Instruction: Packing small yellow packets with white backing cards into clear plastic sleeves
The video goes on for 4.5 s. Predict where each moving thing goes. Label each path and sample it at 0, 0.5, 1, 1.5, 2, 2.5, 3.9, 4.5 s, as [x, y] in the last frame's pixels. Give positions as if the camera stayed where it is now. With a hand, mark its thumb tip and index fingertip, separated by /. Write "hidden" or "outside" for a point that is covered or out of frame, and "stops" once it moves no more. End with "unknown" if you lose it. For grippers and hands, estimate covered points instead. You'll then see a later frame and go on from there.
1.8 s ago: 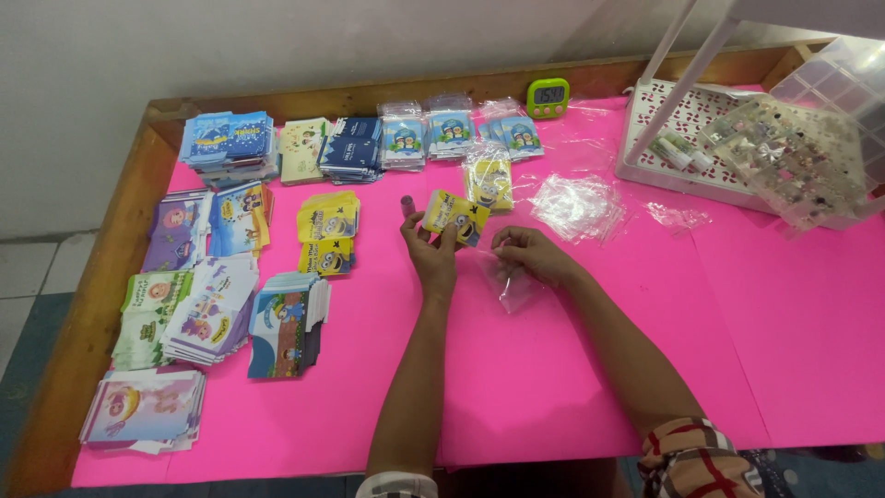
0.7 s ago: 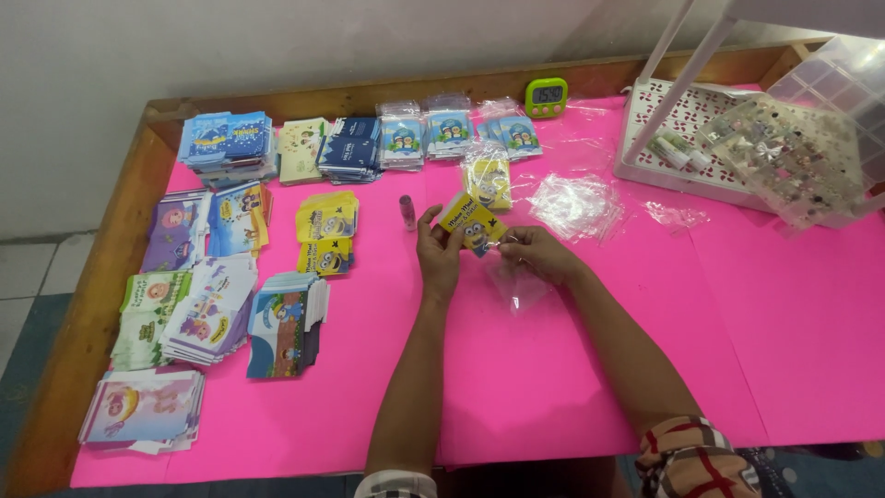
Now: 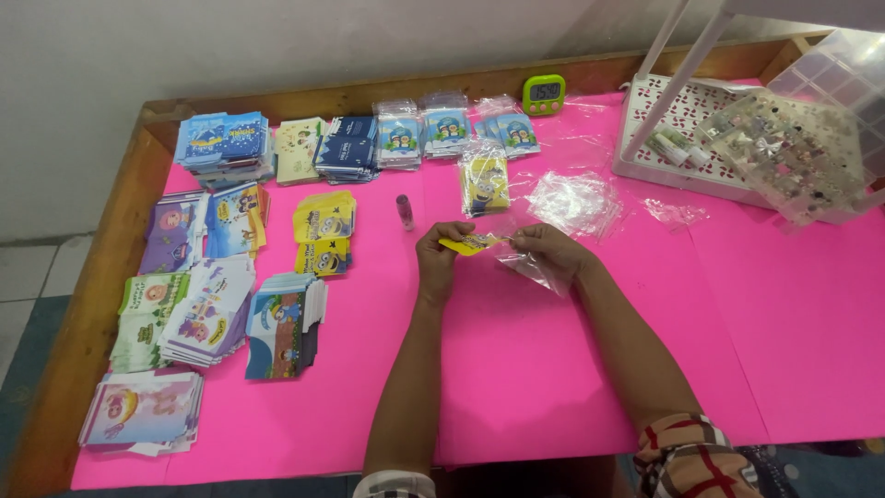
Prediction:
yellow Minion packet: [467, 245] [473, 252] [482, 258] [480, 231] stops
left hand: [468, 239]/[459, 242] [470, 248]/[460, 251] [476, 246]/[475, 244] [465, 237]/[450, 204] [465, 237]/[452, 204] [459, 235]/[446, 203] [466, 239]/[452, 203] [464, 239]/[455, 205]
right hand: [509, 242]/[508, 247] [509, 254]/[502, 256] [497, 249]/[494, 247] [505, 240]/[507, 233] stops

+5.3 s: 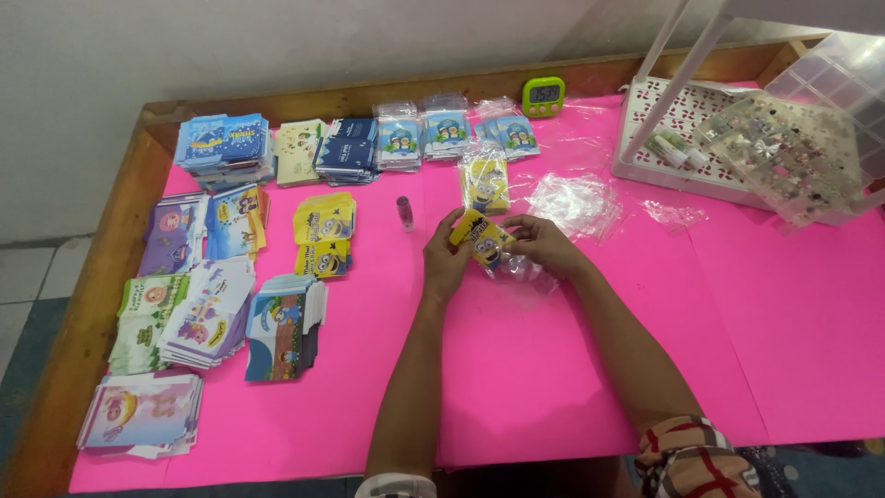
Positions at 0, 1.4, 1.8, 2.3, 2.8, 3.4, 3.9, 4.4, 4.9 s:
yellow Minion packet: [483, 239] [498, 230] [501, 235] [502, 240] [500, 243] [497, 247] [498, 250] [500, 256] [503, 260]
clear plastic sleeve: [521, 273] [502, 275] [494, 280] [496, 277] [497, 276] [494, 276] [495, 276] [504, 278] [507, 276]
left hand: [470, 246]/[465, 208] [484, 250]/[472, 206] [484, 252]/[475, 208] [487, 251]/[470, 207] [488, 249]/[467, 207] [484, 248]/[462, 204] [485, 248]/[466, 207] [485, 253]/[488, 224] [480, 244]/[483, 231]
right hand: [503, 250]/[498, 225] [502, 248]/[509, 196] [512, 222]/[508, 204] [512, 223]/[511, 203] [511, 222]/[506, 210] [497, 245]/[498, 213] stops

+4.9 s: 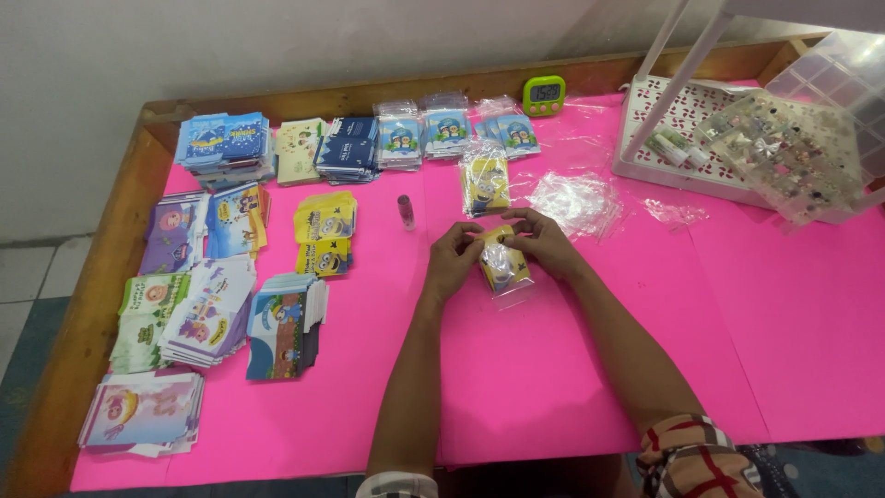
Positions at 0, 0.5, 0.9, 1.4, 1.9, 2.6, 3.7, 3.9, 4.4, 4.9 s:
clear plastic sleeve: [507, 277] [507, 277] [505, 276] [505, 275] [504, 270] [503, 268] [503, 265] [503, 264] stops
right hand: [503, 243]/[502, 215] [501, 248]/[498, 216] [499, 257]/[493, 219] [498, 257]/[492, 223] [497, 264]/[489, 231] [493, 262]/[486, 246] [489, 258]/[488, 250] [490, 257]/[489, 251] stops

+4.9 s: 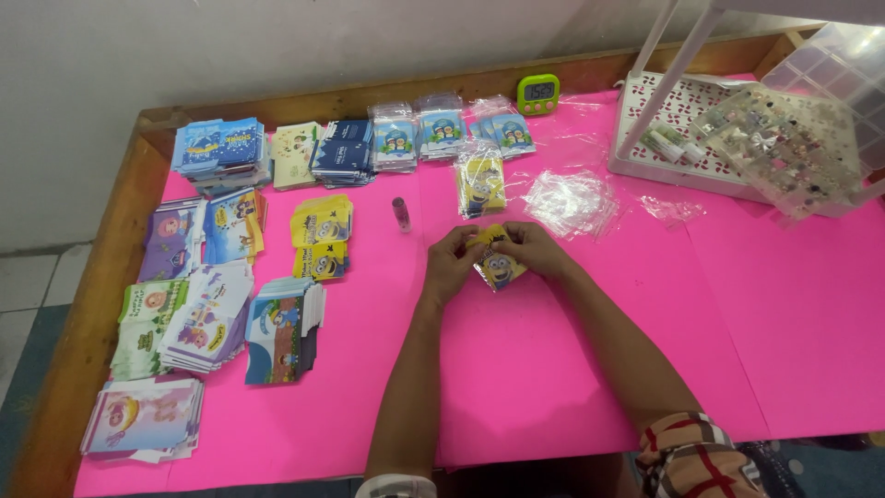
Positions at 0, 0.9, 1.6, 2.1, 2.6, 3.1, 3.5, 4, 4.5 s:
yellow Minion packet: [496, 257] [452, 233] [438, 222] [439, 216] [437, 201] [446, 205] [439, 198] stops
clear plastic sleeve: [496, 257] [450, 226] [435, 214] [438, 209] [437, 196] [446, 200] [439, 194] stops
left hand: [484, 247]/[481, 230] [434, 238]/[424, 205] [467, 247]/[467, 236] [454, 239]/[454, 242] [469, 241]/[452, 222] [474, 242]/[456, 225] [477, 238]/[449, 216] [480, 239]/[450, 215] [445, 246]/[442, 247]
right hand: [489, 249]/[489, 248] [497, 243]/[490, 217] [501, 244]/[490, 222] stops

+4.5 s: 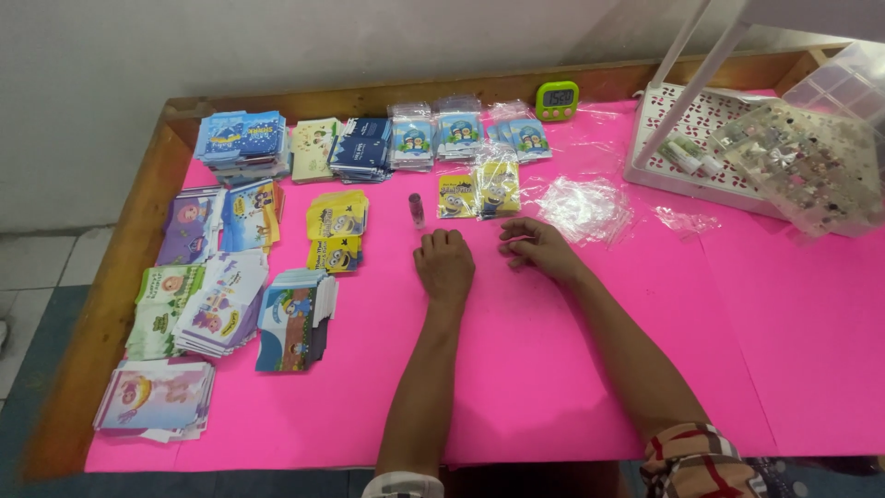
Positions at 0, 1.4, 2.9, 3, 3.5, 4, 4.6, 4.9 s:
unfolded yellow packet with white back: [337, 232] [344, 228] [477, 268] [478, 269] [474, 280] [473, 287] [481, 278] [482, 277]
glue stick: [416, 210] [416, 210] [416, 210] [416, 210] [416, 210] [417, 216] [429, 213] [433, 217]
left hand: [457, 244]/[454, 246] [368, 244]/[371, 237] [454, 254]/[452, 238] [449, 255]/[451, 244] [438, 222]/[402, 209] [428, 225]/[415, 218] [432, 223]/[422, 211] [433, 225]/[415, 206]
right hand: [512, 247]/[502, 225] [511, 249]/[502, 228] [507, 249]/[503, 228] [507, 250]/[503, 229] [502, 250]/[496, 235] [499, 255]/[492, 245] [509, 246]/[497, 234] [512, 241]/[502, 222]

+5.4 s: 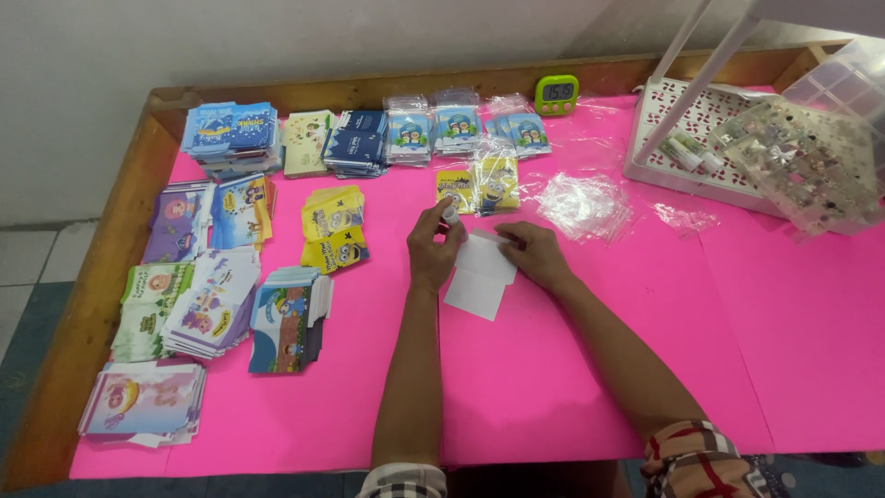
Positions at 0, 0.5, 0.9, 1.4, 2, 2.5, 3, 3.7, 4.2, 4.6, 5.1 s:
unfolded yellow packet with white back: [481, 275] [480, 277] [480, 277] [480, 277] [481, 277] [482, 278] [490, 281] [499, 289] stops
glue stick: [451, 219] [467, 218] [465, 224] [463, 234] [464, 238] [462, 233] [467, 224] [489, 230] [494, 225] [482, 229] [470, 232]
left hand: [459, 222]/[450, 197] [472, 227]/[466, 200] [470, 230]/[467, 206] [466, 240]/[469, 221] [464, 246]/[473, 229] [468, 240]/[472, 217] [477, 229]/[465, 203] [498, 239]/[492, 215] [498, 234]/[496, 208] [485, 237]/[486, 216] [473, 240]/[477, 223]
right hand: [504, 245]/[498, 227] [503, 247]/[494, 232] [503, 246]/[494, 237] [502, 246]/[494, 237] [502, 246]/[494, 236] [502, 248]/[491, 226] [495, 250]/[504, 233] [483, 254]/[498, 222] [486, 255]/[498, 229] stops

